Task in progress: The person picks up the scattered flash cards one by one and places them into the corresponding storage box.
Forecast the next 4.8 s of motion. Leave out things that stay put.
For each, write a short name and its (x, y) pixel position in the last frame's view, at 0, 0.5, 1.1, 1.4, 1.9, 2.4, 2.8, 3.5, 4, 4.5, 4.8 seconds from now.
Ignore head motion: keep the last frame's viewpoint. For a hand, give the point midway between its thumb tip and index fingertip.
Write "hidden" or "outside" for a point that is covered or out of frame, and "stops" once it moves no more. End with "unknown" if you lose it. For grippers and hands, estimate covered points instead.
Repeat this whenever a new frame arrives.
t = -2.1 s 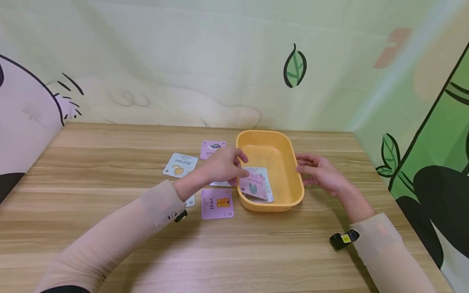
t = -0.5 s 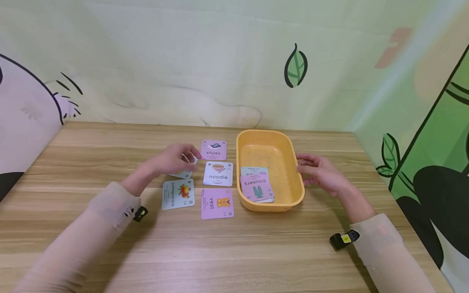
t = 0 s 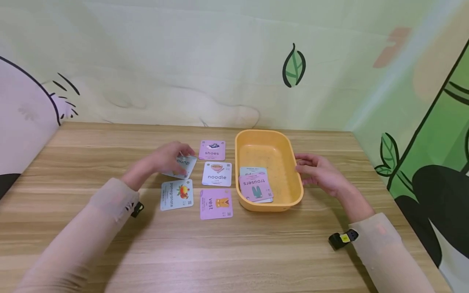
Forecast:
light blue durian flash card: (182, 167) (181, 166) (180, 166) (175, 164) (168, 165) (164, 164) (164, 163) (170, 156) (174, 152) (186, 151) (195, 151)
left hand: (192, 163) (192, 163) (190, 162) (187, 159) (179, 154) (170, 150) (166, 149) (166, 145) (169, 143) (177, 144) (185, 144)

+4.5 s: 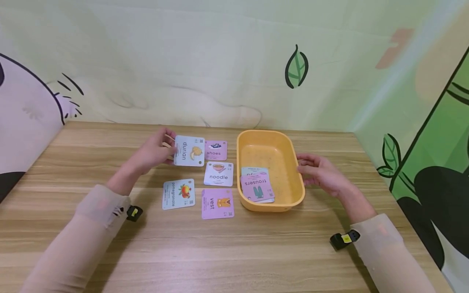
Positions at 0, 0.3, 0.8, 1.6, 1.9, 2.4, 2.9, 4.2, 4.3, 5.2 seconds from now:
light blue durian flash card: (189, 151) (198, 151) (214, 155) (239, 165) (243, 167) (243, 172) (255, 178) stops
left hand: (180, 144) (187, 144) (201, 148) (226, 156) (229, 157) (233, 158) (232, 159) (221, 162) (217, 165) (188, 188)

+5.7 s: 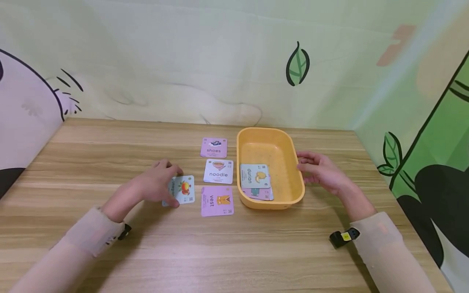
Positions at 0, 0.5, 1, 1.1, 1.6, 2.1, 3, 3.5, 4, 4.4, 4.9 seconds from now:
light blue pomegranate flash card: (180, 190) (179, 190) (177, 188) (177, 188) (176, 188) (179, 185) (189, 169) (202, 165) (221, 165) (237, 161) (248, 153)
left hand: (184, 187) (182, 187) (180, 182) (180, 182) (174, 177) (173, 173) (181, 161) (191, 159) (208, 160) (223, 154) (236, 147)

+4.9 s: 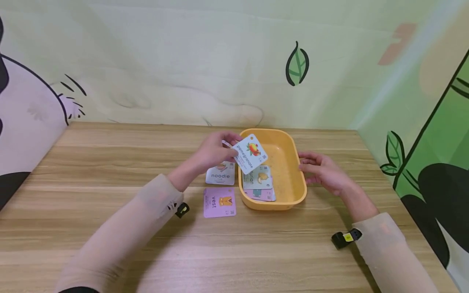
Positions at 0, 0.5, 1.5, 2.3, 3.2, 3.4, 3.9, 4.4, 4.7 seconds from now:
light blue pomegranate flash card: (249, 154) (255, 157) (259, 170) stops
left hand: (237, 148) (245, 149) (246, 150) (215, 142) (209, 148) (209, 146) (208, 146) (207, 145) (205, 143)

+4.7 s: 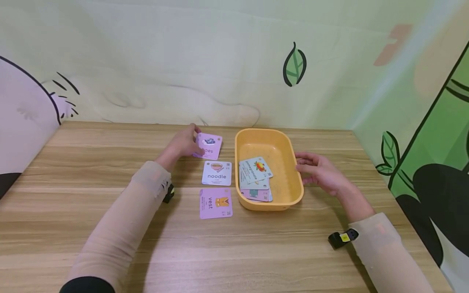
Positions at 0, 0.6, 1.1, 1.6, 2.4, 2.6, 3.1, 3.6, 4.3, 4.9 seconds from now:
pink shoes flash card: (208, 146) (206, 145) (203, 145) (203, 144) (204, 139) (206, 139) (215, 142) (232, 155) (244, 168) (246, 171)
left hand: (202, 143) (198, 141) (195, 139) (194, 138) (195, 134) (195, 134) (203, 138) (220, 148) (232, 159) (236, 161)

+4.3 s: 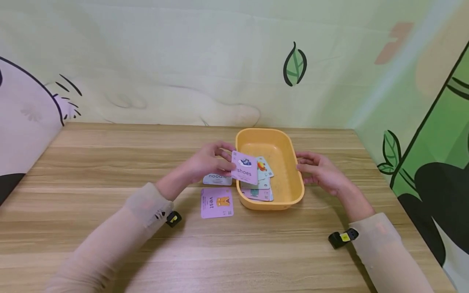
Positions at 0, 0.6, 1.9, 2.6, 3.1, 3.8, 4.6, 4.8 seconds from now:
pink shoes flash card: (245, 168) (247, 171) (255, 181) stops
pale blue noodle flash card: (218, 178) (218, 178) (218, 178) (218, 178) (219, 173) (217, 172) (214, 161) (214, 156)
left hand: (233, 159) (237, 161) (238, 158) (216, 166) (213, 169) (211, 167) (206, 153) (205, 149)

